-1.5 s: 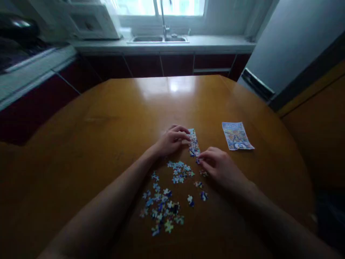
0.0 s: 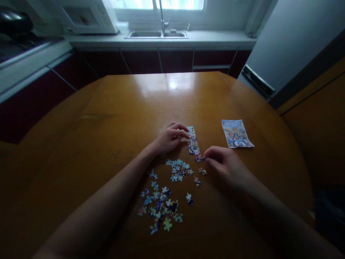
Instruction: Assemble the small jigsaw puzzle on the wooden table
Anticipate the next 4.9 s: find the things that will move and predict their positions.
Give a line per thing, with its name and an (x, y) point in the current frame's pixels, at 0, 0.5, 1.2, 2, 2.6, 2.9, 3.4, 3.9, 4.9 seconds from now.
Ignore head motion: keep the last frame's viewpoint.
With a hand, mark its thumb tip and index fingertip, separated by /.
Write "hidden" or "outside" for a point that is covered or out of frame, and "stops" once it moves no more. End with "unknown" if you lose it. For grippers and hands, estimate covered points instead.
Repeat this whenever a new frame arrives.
blue and purple puzzle piece: (204, 158) (201, 152) (204, 148) (209, 145) (197, 153) (193, 154) stops
left hand: (181, 138)/(189, 140) (181, 137)/(190, 140) (181, 138)/(190, 140) (181, 138)/(190, 140) (182, 138)/(190, 140) (182, 137)/(190, 140) (188, 143)/(191, 143) (188, 148)/(192, 148) (188, 147)/(192, 147)
right hand: (205, 160)/(203, 162) (203, 151)/(199, 150) (207, 147)/(199, 145) (210, 143)/(204, 141) (196, 152)/(195, 152) (194, 154)/(193, 156) (201, 150)/(197, 150) (196, 157)/(192, 155) (197, 156)/(193, 155)

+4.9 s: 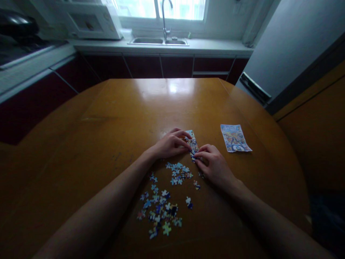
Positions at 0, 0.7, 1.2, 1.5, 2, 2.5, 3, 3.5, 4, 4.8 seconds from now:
white and navy puzzle piece: (166, 194) (166, 194) (166, 194) (166, 194) (166, 194) (168, 194) (176, 193) (184, 193) stops
right hand: (197, 160)/(193, 159) (196, 162)/(194, 159) (196, 168)/(195, 171) (187, 190)/(185, 197) (170, 195)/(170, 197) (170, 195)/(169, 197) (173, 196)/(171, 201) (201, 154)/(197, 155) (199, 157)/(196, 159) (204, 151)/(201, 152)

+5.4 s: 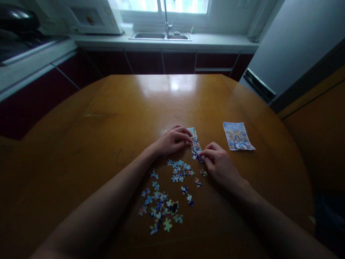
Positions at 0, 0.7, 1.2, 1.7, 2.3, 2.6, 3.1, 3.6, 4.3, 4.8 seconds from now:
left hand: (186, 142)/(193, 145) (186, 142)/(193, 145) (187, 142)/(193, 145) (187, 142)/(193, 145) (187, 142)/(193, 145) (186, 142)/(193, 145) (184, 142)/(192, 145) (185, 142)/(192, 145) (186, 143)/(192, 147) (186, 145)/(195, 154)
right hand: (204, 156)/(198, 157) (199, 158)/(196, 157) (200, 159)/(196, 157) (201, 156)/(197, 156) (207, 151)/(200, 153) (207, 151)/(200, 153) (204, 153)/(197, 155) (203, 156)/(195, 159) (200, 155)/(197, 155) (194, 158)/(197, 158)

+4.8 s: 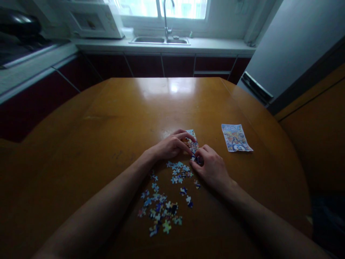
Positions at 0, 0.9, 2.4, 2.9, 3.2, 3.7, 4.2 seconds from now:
right hand: (193, 160)/(196, 160) (194, 160)/(197, 161) (193, 190)/(196, 198) (193, 204)/(189, 204) (188, 207)/(189, 214) (202, 151)/(202, 148) (202, 151)/(201, 148)

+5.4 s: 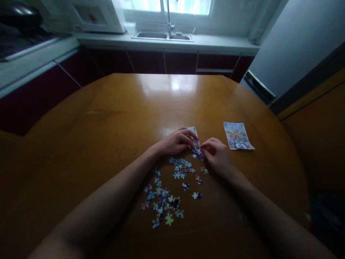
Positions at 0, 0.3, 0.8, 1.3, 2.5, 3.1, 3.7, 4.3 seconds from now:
left hand: (190, 145)/(196, 151) (189, 148)/(195, 156) (188, 148)/(195, 156) (187, 143)/(194, 149) (187, 142)/(199, 143) (188, 142)/(198, 141) (189, 143)/(199, 144) (188, 141)/(197, 141)
right hand: (201, 149)/(199, 150) (198, 153)/(198, 154) (198, 153)/(198, 154) (199, 152)/(200, 152) (204, 159)/(203, 155) (206, 159)/(200, 162) (205, 158)/(202, 163) (206, 159)/(202, 156)

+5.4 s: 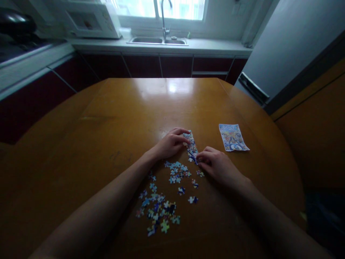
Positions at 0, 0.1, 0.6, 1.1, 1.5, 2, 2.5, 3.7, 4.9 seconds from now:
right hand: (201, 163)/(196, 161) (200, 163)/(196, 161) (198, 158)/(196, 155) (202, 151)/(199, 150) (202, 151)/(199, 150) (201, 155)/(199, 155) (202, 156)/(199, 156) (175, 206)/(175, 209) (201, 156)/(196, 156)

